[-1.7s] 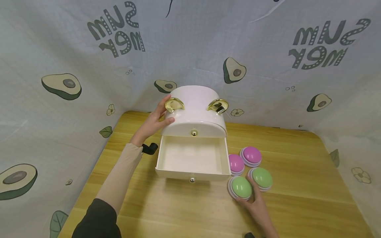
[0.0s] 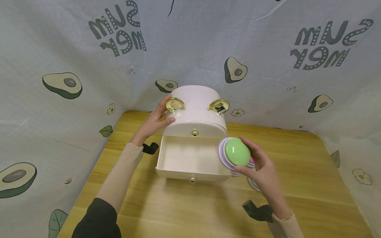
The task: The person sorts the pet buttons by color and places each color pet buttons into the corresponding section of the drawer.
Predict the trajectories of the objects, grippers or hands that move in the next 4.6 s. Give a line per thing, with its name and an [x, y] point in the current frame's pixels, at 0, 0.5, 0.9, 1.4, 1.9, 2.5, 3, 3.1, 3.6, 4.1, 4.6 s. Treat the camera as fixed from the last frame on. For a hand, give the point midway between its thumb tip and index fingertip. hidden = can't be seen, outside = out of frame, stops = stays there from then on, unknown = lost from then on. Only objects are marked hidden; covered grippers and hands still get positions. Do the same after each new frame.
green pet button: [235, 153] [208, 148] [188, 152] [175, 158] [177, 161] stops
green pet button: [255, 182] [255, 182] [255, 182] [255, 182] [255, 182] [255, 182] [255, 182] [255, 182] [255, 182] [262, 179] [262, 178]
right hand: [246, 155] [218, 148] [196, 151] [188, 150] [186, 150] [206, 146] [248, 143] [254, 145] [275, 163] [273, 178] [271, 178]

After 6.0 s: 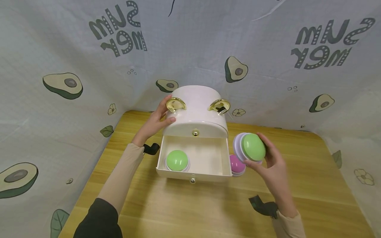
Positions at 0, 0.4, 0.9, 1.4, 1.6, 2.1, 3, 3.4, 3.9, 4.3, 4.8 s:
green pet button: [250, 148] [231, 148] [218, 150] [211, 152] [209, 153] [207, 156] [205, 162] stops
right hand: [259, 149] [240, 149] [227, 150] [218, 151] [215, 153] [213, 157] [214, 156] [218, 154] [218, 171] [206, 192] [197, 196]

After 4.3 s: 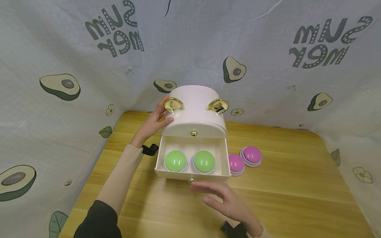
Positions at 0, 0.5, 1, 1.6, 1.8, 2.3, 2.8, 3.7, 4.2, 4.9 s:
white rectangular drawer with gold knob: [192, 159] [192, 159] [190, 161] [187, 147] [188, 145] [191, 141] stops
left hand: [177, 107] [177, 107] [176, 108] [175, 98] stops
right hand: [204, 193] [196, 197] [194, 191] [187, 167] [188, 163] [190, 152] [191, 141] [194, 144] [196, 150] [192, 151]

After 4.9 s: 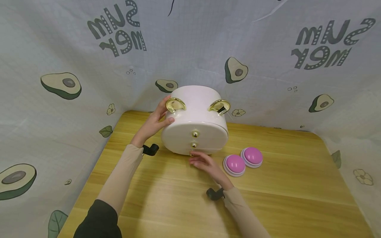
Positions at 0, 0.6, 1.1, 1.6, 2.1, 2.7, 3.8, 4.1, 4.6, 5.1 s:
white curved-base drawer with gold knob: [192, 152] [192, 153] [192, 152] [192, 157] [191, 166] [193, 168] [207, 190] stops
left hand: [178, 107] [178, 107] [177, 107] [177, 107] [176, 107] [177, 106] [181, 120] stops
right hand: [198, 159] [197, 158] [197, 159] [197, 171] [196, 189] [197, 196] [247, 186] [258, 170] [257, 170] [252, 170]

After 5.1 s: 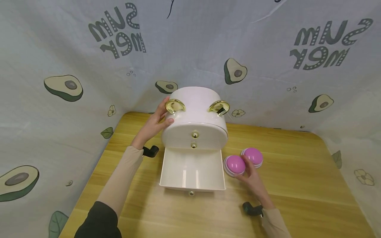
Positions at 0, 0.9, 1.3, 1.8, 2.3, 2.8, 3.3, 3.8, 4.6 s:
pink pet button: [235, 165] [234, 166] [239, 163] [228, 163] [200, 168] [181, 169] [177, 172] [191, 174] [191, 174]
right hand: [246, 166] [244, 166] [250, 164] [239, 164] [208, 168] [188, 170] [185, 171] [188, 169] [231, 158]

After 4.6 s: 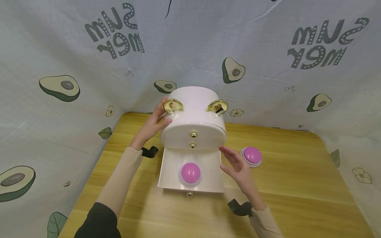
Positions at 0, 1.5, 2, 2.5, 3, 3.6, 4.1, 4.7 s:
pink pet button: [251, 156] [251, 156] [251, 156] [252, 159] [252, 157] [246, 151] [228, 160] [208, 163]
right hand: [230, 158] [266, 155] [262, 157] [263, 157] [264, 156] [258, 152] [238, 159] [217, 164]

